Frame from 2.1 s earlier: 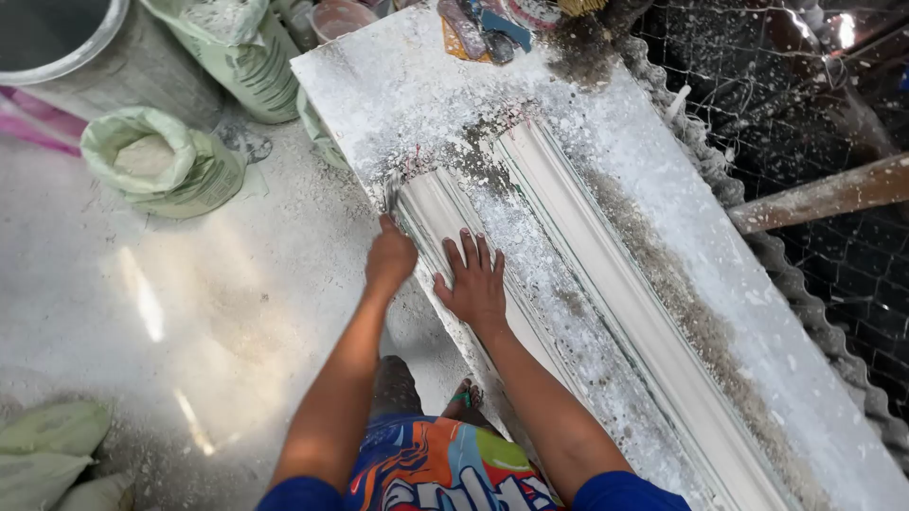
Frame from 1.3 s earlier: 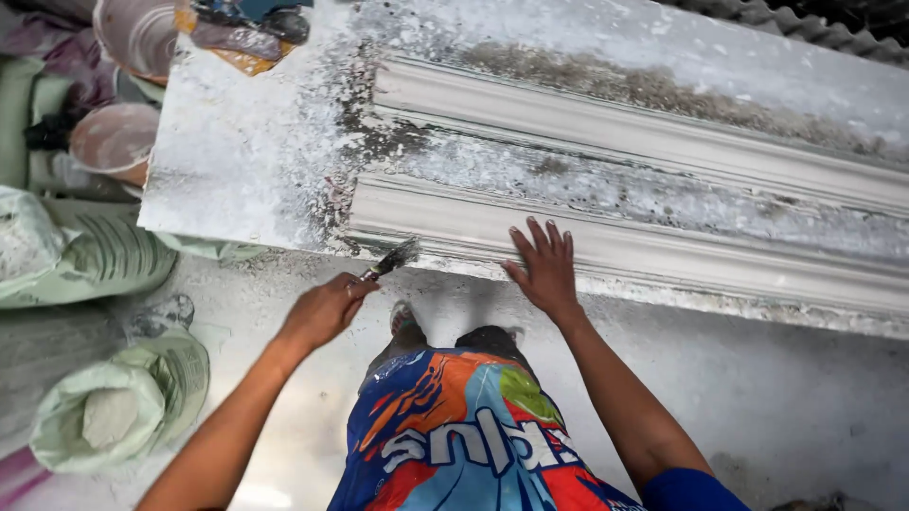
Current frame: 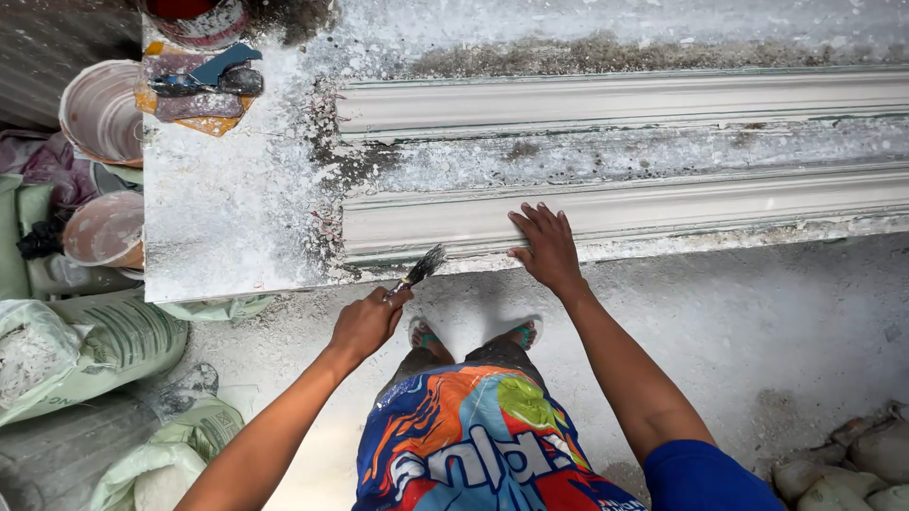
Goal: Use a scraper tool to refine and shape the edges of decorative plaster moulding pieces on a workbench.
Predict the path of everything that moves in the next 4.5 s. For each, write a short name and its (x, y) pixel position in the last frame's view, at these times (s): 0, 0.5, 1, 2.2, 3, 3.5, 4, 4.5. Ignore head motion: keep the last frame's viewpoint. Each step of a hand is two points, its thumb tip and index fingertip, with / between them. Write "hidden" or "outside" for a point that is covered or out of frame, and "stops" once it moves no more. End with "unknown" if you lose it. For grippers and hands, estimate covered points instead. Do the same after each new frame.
metal scraper with dark handle: (416, 273) (404, 272) (414, 271) (439, 265) (444, 264) (463, 263) (485, 267) (503, 262)
left hand: (397, 310)/(408, 298) (385, 307)/(396, 296) (393, 306)/(405, 295) (416, 296)/(428, 288) (421, 294)/(435, 287) (443, 294)/(455, 287) (464, 300)/(475, 289) (485, 294)/(495, 287)
right hand: (507, 253)/(508, 214) (508, 250)/(509, 213) (511, 250)/(511, 212) (510, 249)/(512, 212) (533, 249)/(540, 211) (540, 251)/(547, 212) (552, 252)/(558, 212) (551, 250)/(559, 210)

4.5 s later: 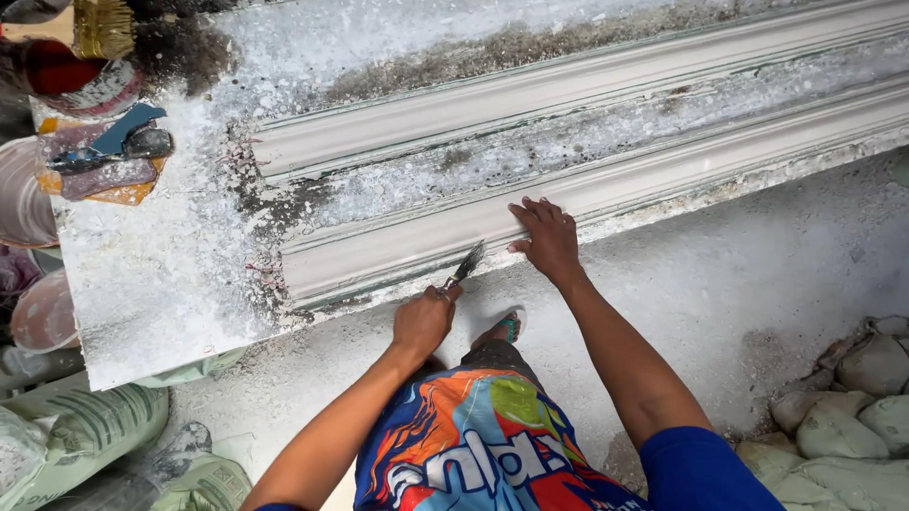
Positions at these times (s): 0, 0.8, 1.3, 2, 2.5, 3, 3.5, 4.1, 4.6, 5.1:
metal scraper with dark handle: (463, 268) (479, 262) (498, 259) (498, 259) (504, 258) (496, 259) (531, 252) (545, 250) (543, 251) (561, 245)
left hand: (450, 303)/(459, 294) (465, 294)/(477, 285) (485, 290)/(491, 284) (480, 286)/(488, 282) (490, 284)/(498, 282) (479, 289)/(488, 286) (516, 281)/(526, 276) (531, 279)/(540, 273) (527, 279)/(536, 275) (555, 279)/(552, 273)
right hand: (509, 247)/(510, 207) (512, 246)/(512, 204) (537, 242)/(537, 204) (535, 243)/(535, 204) (538, 241)/(539, 203) (556, 236)/(557, 199) (573, 234)/(576, 193) (583, 229)/(583, 192) (588, 236)/(585, 197) (625, 221)/(626, 185)

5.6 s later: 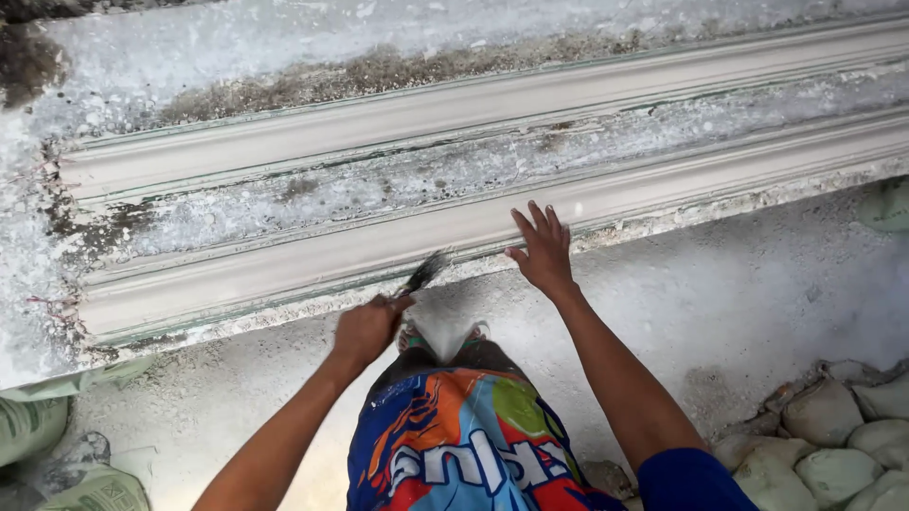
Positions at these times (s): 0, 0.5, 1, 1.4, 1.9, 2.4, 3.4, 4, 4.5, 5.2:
metal scraper with dark handle: (419, 277) (460, 269) (480, 268) (493, 262) (485, 262) (497, 261) (533, 246) (541, 250) (568, 242) (579, 232)
left hand: (396, 316)/(411, 304) (437, 304)/(455, 294) (459, 300)/(473, 292) (474, 296)/(487, 288) (469, 299)/(476, 290) (460, 302)/(466, 294) (517, 278)/(523, 272) (525, 279)/(538, 275) (553, 272)/(562, 266) (573, 264)/(567, 261)
right hand: (507, 251)/(513, 212) (507, 253)/(513, 215) (509, 253)/(511, 215) (518, 250)/(523, 209) (542, 243)/(541, 201) unknown

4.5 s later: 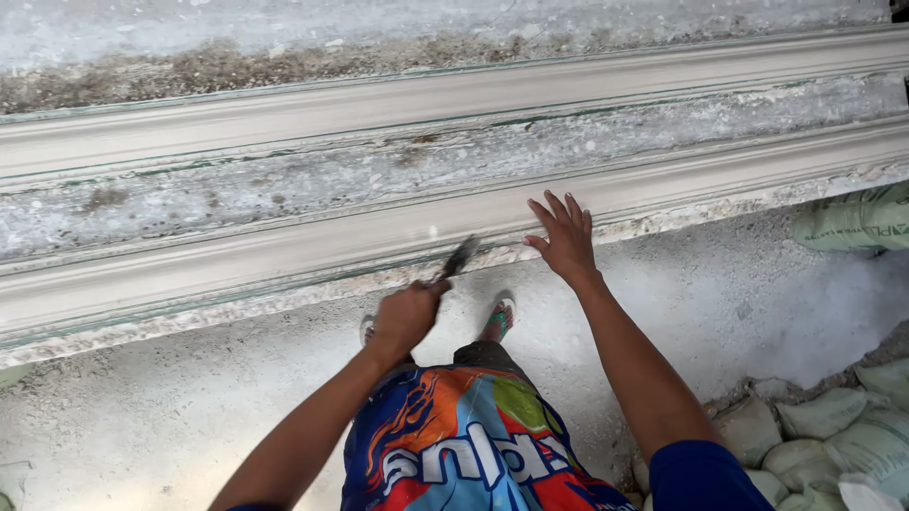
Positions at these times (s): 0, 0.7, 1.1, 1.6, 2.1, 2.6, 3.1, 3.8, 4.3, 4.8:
metal scraper with dark handle: (454, 263) (472, 251) (482, 252) (482, 251) (496, 241) (518, 237) (538, 229) (553, 233) (580, 226) (604, 220)
left hand: (433, 296)/(449, 289) (459, 287)/(458, 282) (467, 288)/(475, 278) (458, 285)/(473, 275) (474, 274)/(490, 267) (509, 262)/(506, 265) (523, 259)/(531, 254) (544, 265)/(548, 259) (559, 259)/(574, 249) (588, 250)/(599, 244)
right hand: (525, 240)/(530, 204) (527, 235)/(528, 197) (538, 234)/(536, 198) (549, 233)/(542, 199) (567, 225)/(564, 187) (567, 223)/(574, 184) (594, 217)/(601, 178) (626, 213)/(634, 175) (633, 209)/(643, 172) (645, 206)/(651, 169)

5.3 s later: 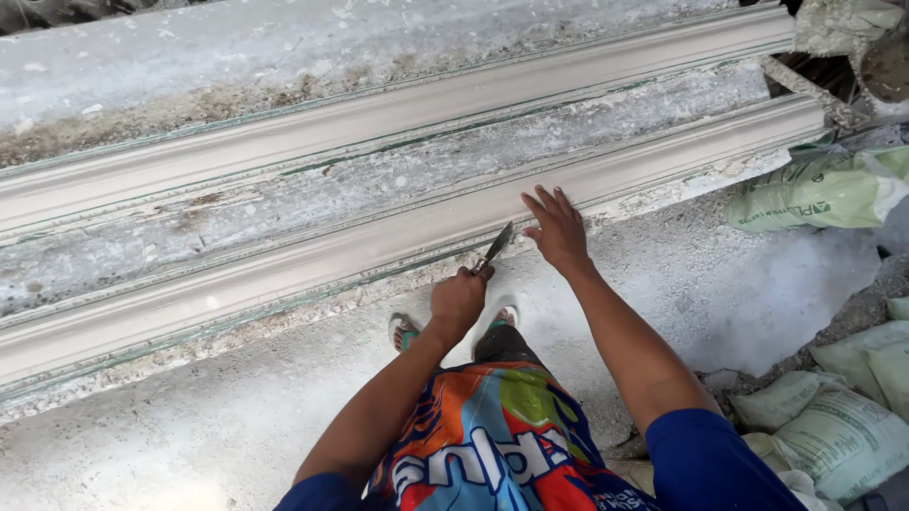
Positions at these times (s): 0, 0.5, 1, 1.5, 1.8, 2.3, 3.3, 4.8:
metal scraper with dark handle: (493, 250) (495, 251) (484, 255) (487, 256) (494, 252) (531, 239) (540, 240) (586, 221)
left hand: (474, 284)/(491, 273) (478, 286)/(496, 275) (476, 291)/(479, 284) (479, 291)/(482, 281) (486, 290)/(487, 281) (521, 274)/(526, 265) (534, 268)/(534, 265) (571, 253)/(579, 248)
right hand: (525, 233)/(523, 197) (534, 231)/(532, 196) (556, 228)/(561, 189) (555, 227)/(560, 188) (557, 226)/(562, 188) (557, 225)/(561, 188) (591, 217)/(596, 180) (601, 213)/(605, 176)

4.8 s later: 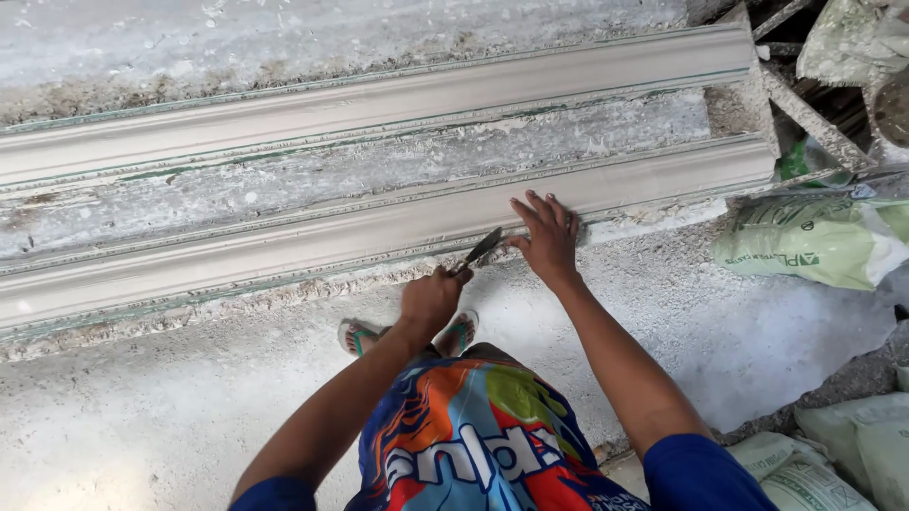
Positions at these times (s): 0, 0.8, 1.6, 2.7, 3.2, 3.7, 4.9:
metal scraper with dark handle: (477, 250) (501, 245) (410, 269) (397, 257) (387, 275) (453, 264) (508, 247)
left hand: (454, 284)/(470, 278) (481, 277)/(495, 271) (385, 295)/(389, 269) (372, 283)/(376, 259) (358, 295)/(379, 277) (428, 282)/(447, 267) (484, 278)/(498, 268)
right hand: (505, 242)/(511, 202) (541, 233)/(546, 195) (550, 224)/(543, 192) (555, 221)/(550, 187) (558, 222)/(553, 188) (561, 218)/(556, 187) (570, 233)/(561, 198)

